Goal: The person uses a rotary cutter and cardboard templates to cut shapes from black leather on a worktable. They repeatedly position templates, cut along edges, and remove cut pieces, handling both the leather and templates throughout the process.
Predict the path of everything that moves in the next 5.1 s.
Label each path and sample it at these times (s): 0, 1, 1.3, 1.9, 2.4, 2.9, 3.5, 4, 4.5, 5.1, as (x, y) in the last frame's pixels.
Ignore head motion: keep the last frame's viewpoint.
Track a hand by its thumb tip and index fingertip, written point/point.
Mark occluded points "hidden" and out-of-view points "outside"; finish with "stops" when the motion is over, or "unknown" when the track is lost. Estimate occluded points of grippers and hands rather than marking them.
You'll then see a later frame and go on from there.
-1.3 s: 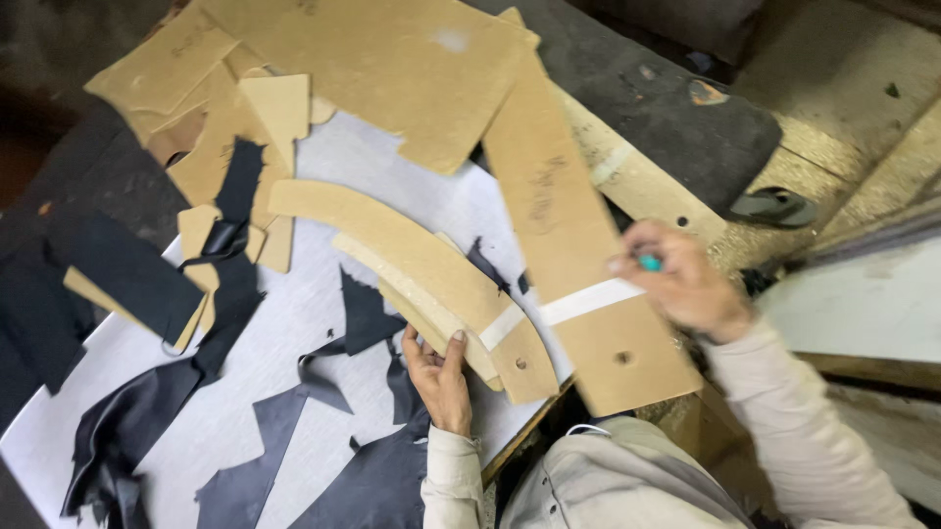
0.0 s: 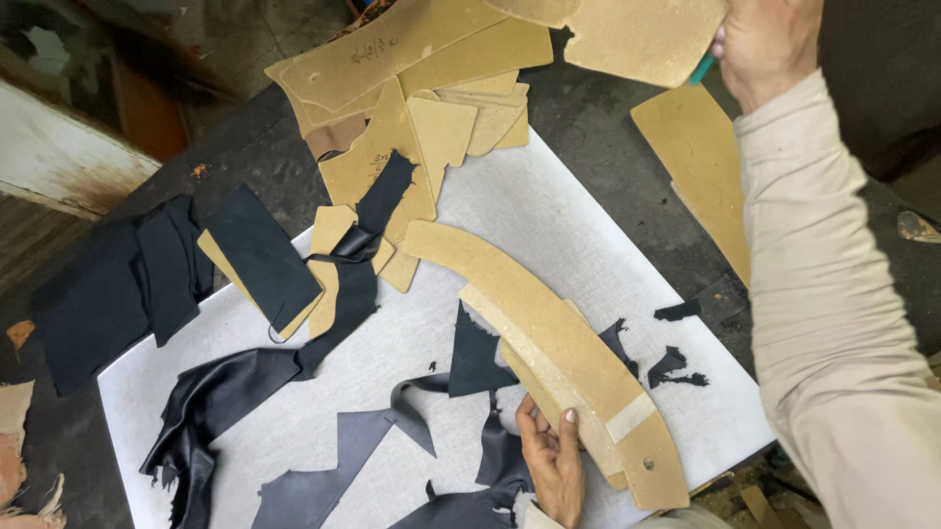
teal-handled cutting knife: (703, 68) (590, 146) (547, 111) (680, 161) (851, 296) (798, 300) hidden hidden hidden outside
large wide cardboard template: (625, 22) (369, 133) (373, 142) (384, 142) (470, 124) (470, 124) hidden hidden hidden hidden
bunch of small cardboard templates: (473, 118) (473, 118) (474, 95) (569, 150) (735, 258) (726, 263) hidden hidden hidden hidden
narrow rectangular cardboard template: hidden hidden hidden (580, 115) (751, 205) hidden hidden hidden hidden outside
pale shaped cardboard template marked S: (537, 367) (583, 360) stops
left hand: (571, 411)/(547, 385) (319, 233)/(323, 213) (340, 256)/(345, 237) (369, 256)/(368, 235) (585, 300)/(581, 272) outside outside outside outside outside
right hand: outside (543, 108)/(545, 110) (492, 64)/(509, 78) (632, 134)/(642, 143) (806, 261)/(813, 263) (773, 295)/(793, 275) unknown

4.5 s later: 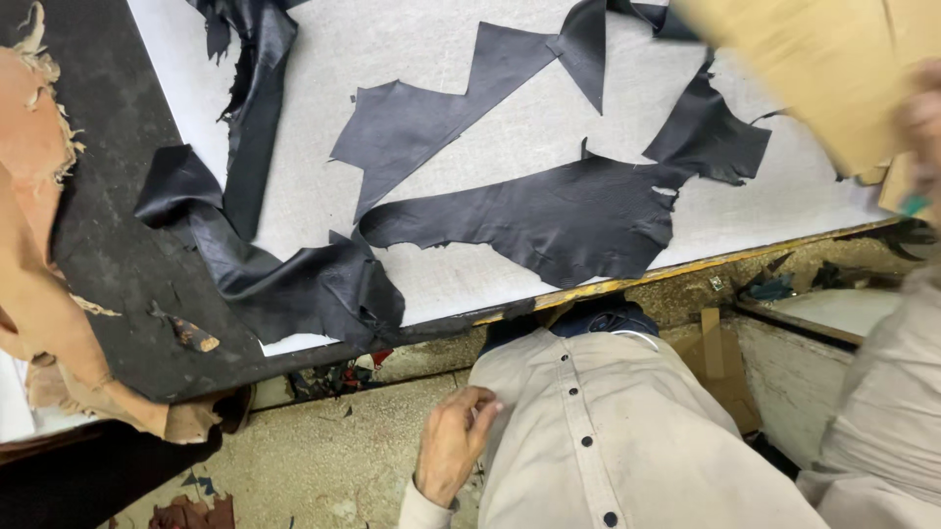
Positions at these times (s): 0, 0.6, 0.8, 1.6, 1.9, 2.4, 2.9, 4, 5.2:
teal-handled cutting knife: hidden (622, 225) (614, 258) (752, 257) (667, 251) (560, 244) (672, 223) (560, 271) (668, 264)
narrow rectangular cardboard template: hidden (499, 209) (504, 210) (522, 207) (523, 207) (541, 205) (530, 199) (524, 196) (510, 113)
left hand: (497, 404)/(489, 399) (442, 250)/(441, 216) (443, 252)/(442, 221) (454, 253)/(454, 216) (463, 195)/(492, 182) (501, 210)/(553, 196) (522, 221)/(548, 186) (488, 201)/(518, 171) (479, 180)/(477, 111)

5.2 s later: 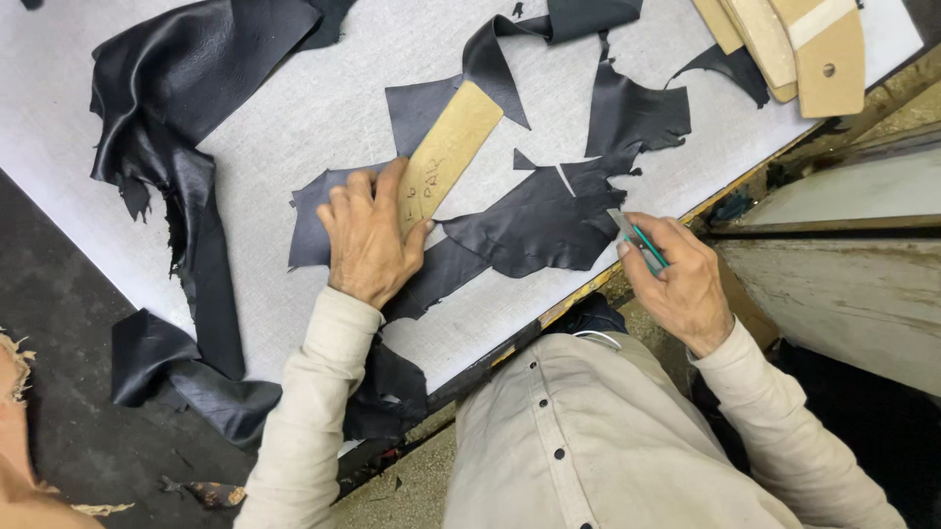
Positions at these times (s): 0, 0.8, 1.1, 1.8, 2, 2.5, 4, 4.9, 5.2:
teal-handled cutting knife: (640, 240) (557, 166) (690, 92) (693, 117) (694, 124) (696, 141) (672, 207) (747, 9) (598, 28)
narrow rectangular cardboard template: (441, 159) (442, 180) (442, 180) (442, 180) (442, 180) (442, 180) (442, 180) (415, 216) (387, 246)
tapered black leather scrap: (541, 228) (541, 228) (541, 228) (549, 205) (542, 210) (551, 217) (551, 217) (622, 144) (641, 122)
rectangular black leather strip: (438, 276) hidden hidden (118, 327) (41, 300) (36, 319) stops
small ragged black leather scrap: (635, 115) (634, 105) (623, 120) (633, 115) (637, 113) (645, 110) (643, 89) (689, 10) outside
left hand: (435, 228)/(408, 167) (511, 205)/(491, 203) (511, 204)/(498, 199) (66, 329)/(5, 320) outside (494, 297)/(485, 246) (492, 243)/(471, 231) (407, 295)/(357, 269) (365, 318)/(320, 283)
right hand: (621, 246)/(626, 216) (567, 172)/(545, 161) (620, 133)/(599, 123) (582, 182)/(599, 160) (578, 190)/(591, 168) (649, 123)/(695, 91) (651, 204)/(666, 176) (717, 25)/(733, 21) (603, 43)/outside

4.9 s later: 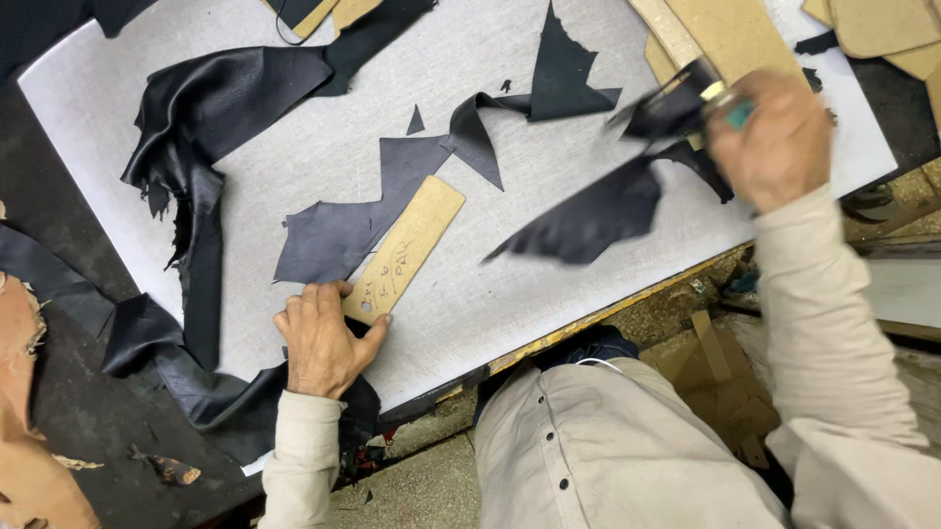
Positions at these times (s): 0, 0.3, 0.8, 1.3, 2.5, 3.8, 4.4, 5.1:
teal-handled cutting knife: (731, 109) (590, 107) (750, 53) (595, 228) (609, 215) (501, 321) (645, 172) (608, 260)
narrow rectangular cardboard template: (403, 250) (373, 273) (419, 292) (427, 288) (427, 288) (427, 288) (594, 177) (634, 160)
tapered black leather scrap: (588, 217) (594, 206) (594, 206) (643, 184) (656, 155) hidden hidden hidden
small ragged black leather scrap: (669, 106) (762, 61) (762, 61) (762, 61) (762, 61) hidden hidden hidden
zigzag black leather scrap: (379, 209) (379, 209) (526, 194) (541, 191) (510, 176) hidden hidden hidden
long ragged black leather piece: (198, 382) (198, 382) (198, 382) (198, 382) (198, 382) (198, 382) (247, 413) (413, 358)
left hand: (385, 321)/(343, 289) (342, 335)/(308, 297) (382, 337)/(358, 299) (435, 215)/(417, 207) (424, 215)/(408, 202) (469, 442)/(436, 421) (360, 402)/(359, 391) (364, 376)/(328, 395)
right hand: (702, 119)/(719, 117) (594, 121)/(612, 79) (745, 64)/(756, 35) (599, 231)/(583, 190) (614, 218)/(617, 191) (489, 329)/(478, 292) (605, 189)/(632, 168) (579, 256)/(588, 245)

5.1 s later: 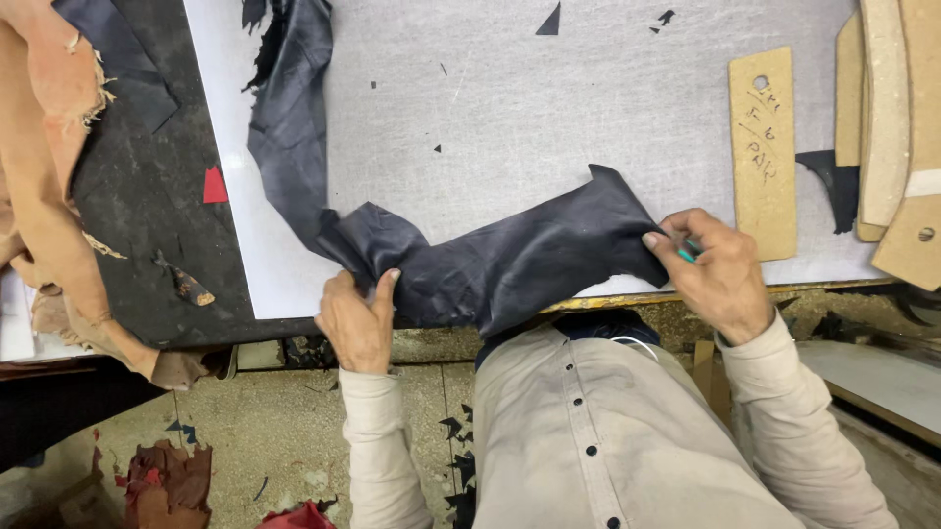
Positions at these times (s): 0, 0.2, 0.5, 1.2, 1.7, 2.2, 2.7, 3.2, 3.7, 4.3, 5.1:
teal-handled cutting knife: (685, 251) (769, 190) (735, 187) (664, 181) (801, 164) (573, 239) (712, 353) (826, 314) outside outside (641, 219)
curved cardboard template with white tape: (926, 132) (926, 132) (926, 132) (926, 132) (926, 132) (926, 132) (926, 132) (926, 132) outside outside outside
pale shaped cardboard template marked S: (884, 110) (884, 110) (884, 110) (884, 110) (884, 110) (884, 110) (884, 110) (884, 110) outside outside (471, 200)
long ragged black leather piece: (456, 272) (454, 207) (378, 26) (467, 193) (474, 183) (396, 132) stops
left hand: (393, 274)/(352, 279) (380, 221)/(374, 197) (184, 24)/outside (484, 249)/(445, 176) (657, 318)/(665, 201) (442, 205)/(379, 140) (425, 227)/(372, 146) (555, 317)/(552, 273) (841, 195)/(802, 131) (870, 166)/(850, 148) (406, 229)/(396, 210)
right hand: (657, 236)/(670, 228) (729, 165)/(740, 172) (868, 86)/(888, 76) (649, 173)/(678, 155) (775, 132)/(791, 137) (556, 224)/(579, 182) (593, 282)/(665, 228) (800, 281)/(869, 271) outside outside (589, 230)/(559, 209)

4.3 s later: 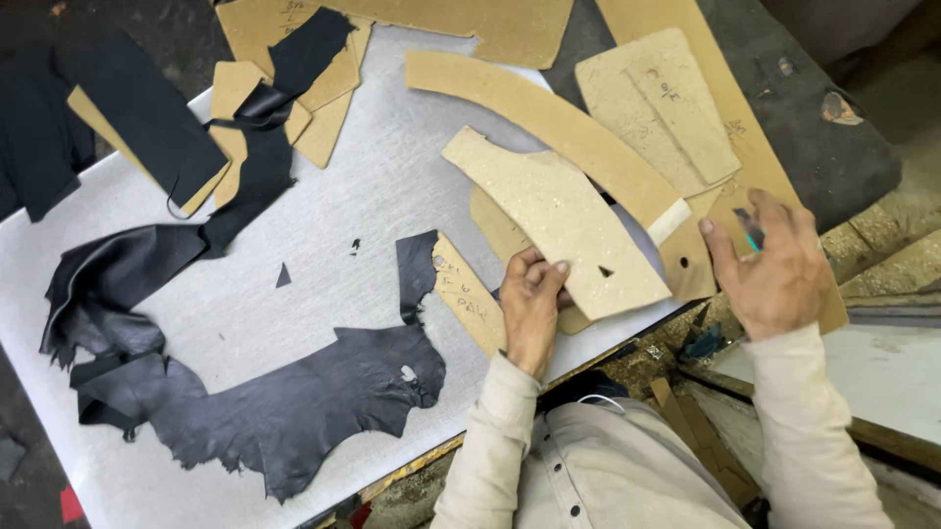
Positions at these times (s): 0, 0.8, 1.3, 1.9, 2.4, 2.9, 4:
teal-handled cutting knife: (751, 232) (408, 386) (417, 450) (437, 366) (468, 347) (460, 329) (448, 382)
pale shaped cardboard template marked S: (559, 220) (251, 446) (278, 427) (292, 403) (316, 393) (312, 392) (283, 404)
left hand: (561, 267)/(551, 254) (253, 463)/(247, 446) (225, 449)/(211, 427) (212, 445)/(197, 424) (299, 424)/(243, 403) (318, 437)/(257, 400) (211, 441)/(206, 429)
right hand: (708, 234)/(736, 206) (385, 405)/(350, 402) (418, 433)/(402, 402) (428, 369)/(408, 344) (446, 345)/(468, 343) (444, 329)/(469, 331) (438, 376)/(431, 366)

